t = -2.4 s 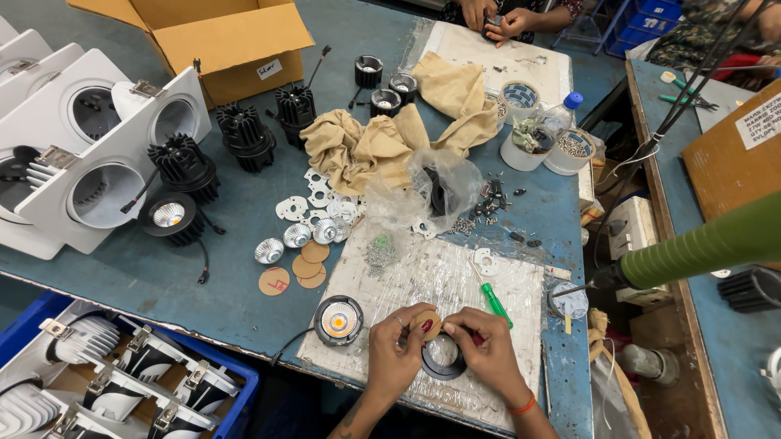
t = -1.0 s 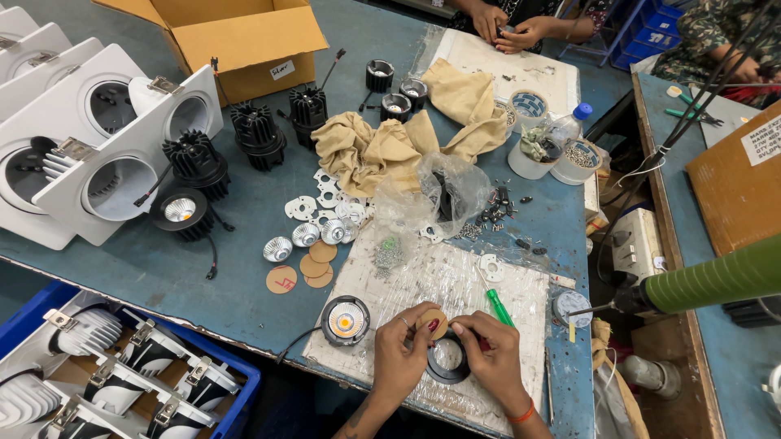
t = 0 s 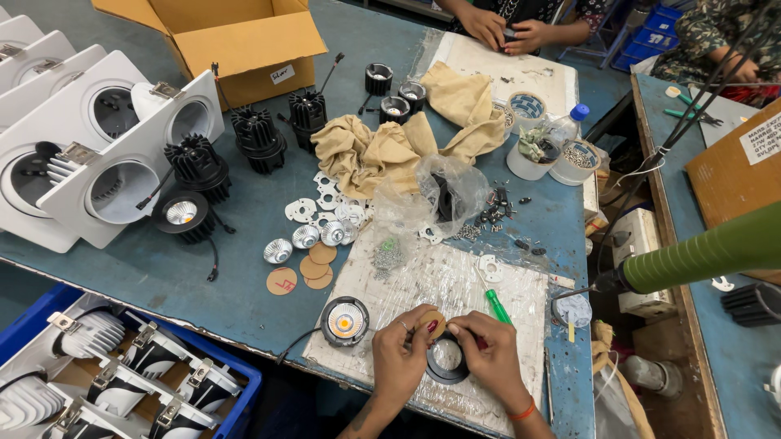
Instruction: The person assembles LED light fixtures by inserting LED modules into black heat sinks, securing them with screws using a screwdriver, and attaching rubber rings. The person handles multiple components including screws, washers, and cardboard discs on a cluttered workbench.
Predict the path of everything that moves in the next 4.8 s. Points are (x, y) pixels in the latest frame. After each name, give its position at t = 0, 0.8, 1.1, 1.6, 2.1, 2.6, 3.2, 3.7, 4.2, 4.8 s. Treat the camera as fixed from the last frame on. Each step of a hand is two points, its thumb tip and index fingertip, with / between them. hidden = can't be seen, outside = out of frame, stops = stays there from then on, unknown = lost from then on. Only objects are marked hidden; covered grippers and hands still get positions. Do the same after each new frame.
left hand: (427, 325)/(432, 307) (427, 323)/(432, 305) (428, 324)/(432, 305) (428, 323)/(432, 308) (433, 327)/(433, 321) (440, 334)/(441, 328) (438, 330)/(438, 324) (438, 333)/(442, 321) (449, 349)/(451, 307) (447, 341)/(445, 310)
right hand: (453, 326)/(451, 326) (457, 324)/(453, 318) (457, 324)/(454, 318) (463, 315)/(460, 310) (456, 325)/(456, 315) (455, 326)/(460, 321) (449, 332)/(456, 331) (453, 325)/(456, 316) (453, 330)/(461, 320) (451, 332)/(459, 323)

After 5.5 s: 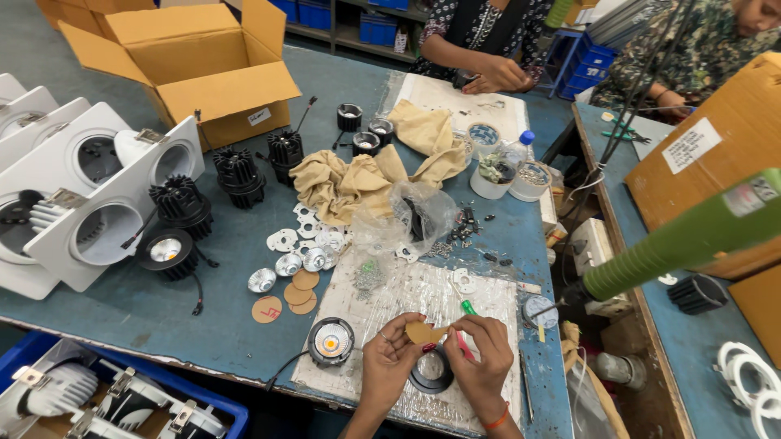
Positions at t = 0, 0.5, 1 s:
brown paper backing: (438, 334) (591, 395) (605, 401)
left hand: (423, 345)/(418, 315) (424, 357)/(412, 317) (435, 360)/(428, 326)
right hand: (452, 331)/(458, 325) (606, 408)/(616, 402) (607, 422)/(614, 422)

